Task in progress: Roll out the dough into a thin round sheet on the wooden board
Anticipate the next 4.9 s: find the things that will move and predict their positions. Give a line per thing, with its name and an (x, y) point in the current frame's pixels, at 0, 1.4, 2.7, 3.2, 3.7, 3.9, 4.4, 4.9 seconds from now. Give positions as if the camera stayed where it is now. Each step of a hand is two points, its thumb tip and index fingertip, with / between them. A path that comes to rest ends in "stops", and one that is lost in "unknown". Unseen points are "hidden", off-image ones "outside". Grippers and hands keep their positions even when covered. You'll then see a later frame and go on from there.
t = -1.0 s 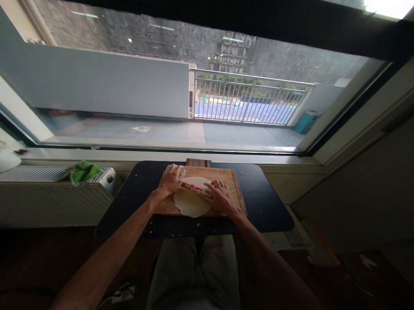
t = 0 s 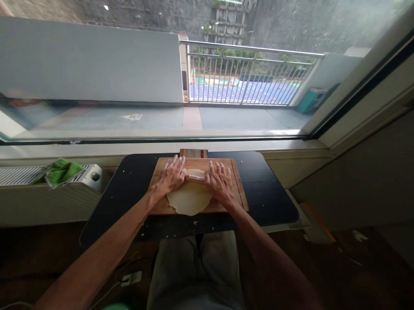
round dough sheet: (190, 193) (191, 194) (191, 195) (192, 194) (192, 194) (193, 193) (192, 193) (193, 171)
wooden rolling pin with red label: (196, 177) (196, 176) (199, 176) (199, 169) (205, 172) (224, 168) (230, 168) (233, 166)
left hand: (183, 171)/(184, 159) (185, 170)/(183, 156) (187, 170)/(186, 150) (195, 157)/(192, 148) (168, 160)/(171, 157) (190, 169)/(189, 167) (202, 171)/(197, 168) (188, 161)/(182, 159)
right hand: (207, 174)/(209, 161) (205, 171)/(207, 158) (202, 173)/(205, 155) (200, 165)/(199, 154) (208, 176)/(207, 171) (225, 171)/(222, 167) (236, 176)/(233, 172) (238, 175)/(235, 170)

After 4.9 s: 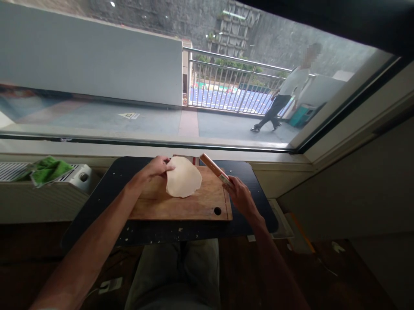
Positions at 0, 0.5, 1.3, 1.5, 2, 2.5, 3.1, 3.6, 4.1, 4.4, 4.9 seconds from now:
round dough sheet: (183, 177) (177, 194) (178, 195) (178, 196) (177, 196) (176, 194) (182, 194) (180, 194) (175, 193) (176, 193) (179, 195)
wooden rolling pin with red label: (221, 176) (198, 186) (183, 182) (183, 178) (183, 182) (181, 184) (179, 181) (180, 179) (178, 184) (175, 193) (179, 184)
left hand: (179, 168)/(173, 165) (163, 202)/(153, 212) (169, 167)/(170, 162) (167, 159)/(170, 157) (170, 164)/(168, 160) (170, 168)/(169, 161) (173, 179)/(163, 170) (170, 172)/(164, 164) (167, 172)/(165, 164) (158, 189)/(157, 178) (166, 173)/(170, 162)
right hand: (225, 184)/(223, 179) (198, 191)/(198, 186) (194, 167)/(195, 158) (193, 155)/(194, 149) (191, 169)/(194, 158) (190, 175)/(198, 163) (178, 166)/(173, 155) (187, 170)/(185, 159) (183, 187)/(190, 173) (181, 197)/(185, 184) (187, 178)/(189, 159)

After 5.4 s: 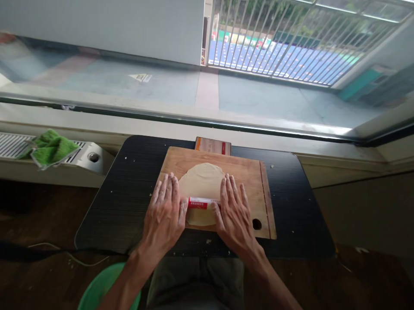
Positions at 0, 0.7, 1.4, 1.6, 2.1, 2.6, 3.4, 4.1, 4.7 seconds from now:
wooden rolling pin with red label: (201, 204) (201, 198) (201, 190) (200, 190) (200, 201) (200, 204) (203, 210) (203, 211) (219, 207)
left hand: (185, 198)/(176, 172) (187, 188)/(181, 166) (191, 183)/(187, 165) (191, 180)/(189, 164) (184, 169)/(180, 154) (186, 177)/(182, 157) (192, 189)/(190, 162) (191, 194)/(191, 168) (184, 167)/(179, 163)
right hand: (214, 200)/(222, 174) (209, 196)/(214, 171) (207, 188)/(211, 168) (207, 178)/(212, 161) (215, 188)/(214, 165) (213, 189)/(218, 166) (215, 199)/(223, 174) (211, 207)/(219, 183) (232, 211)/(225, 204)

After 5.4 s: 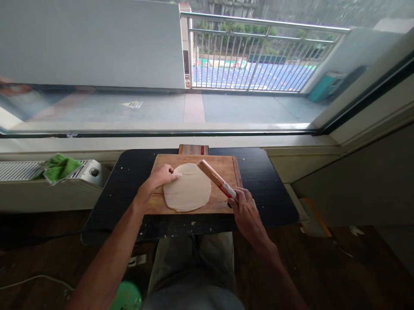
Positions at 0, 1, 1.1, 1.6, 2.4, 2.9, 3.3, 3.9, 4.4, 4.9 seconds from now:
round dough sheet: (188, 188) (208, 159) (198, 165) (188, 179) (188, 181) (185, 190) (188, 185) stops
wooden rolling pin with red label: (223, 185) (241, 187) (241, 187) (224, 178) (209, 176) (197, 194) (191, 202) (189, 192) (190, 192) (190, 185)
left hand: (179, 175)/(174, 176) (195, 143)/(192, 142) (179, 161)/(174, 158) (168, 173)/(165, 171) (174, 171)/(171, 172) (151, 173)/(149, 177) (170, 189)/(169, 175) (173, 175)/(168, 162) (177, 174)/(169, 161) (175, 165)/(170, 154)
right hand: (231, 198)/(229, 193) (247, 201)/(243, 198) (246, 201)/(242, 198) (227, 188)/(226, 191) (212, 185)/(215, 188) (202, 200)/(201, 194) (209, 190)/(212, 176) (205, 175)/(208, 161) (205, 174)/(208, 161) (204, 168)/(207, 156)

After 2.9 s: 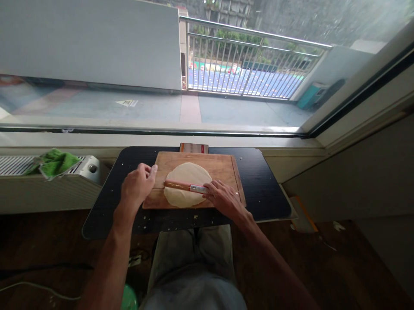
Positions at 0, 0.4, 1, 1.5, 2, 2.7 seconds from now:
wooden rolling pin with red label: (199, 189) (193, 198) (191, 188) (191, 187) (192, 181) (191, 166)
left hand: (154, 168)/(151, 173) (172, 185)/(170, 172) (175, 171)/(170, 159) (179, 170)/(171, 158) (177, 161)/(172, 151) (176, 142)/(177, 144)
right hand: (203, 195)/(202, 189) (210, 185)/(212, 173) (206, 172)/(209, 159) (206, 170)/(209, 159) (205, 165)/(207, 155) (205, 143)/(204, 140)

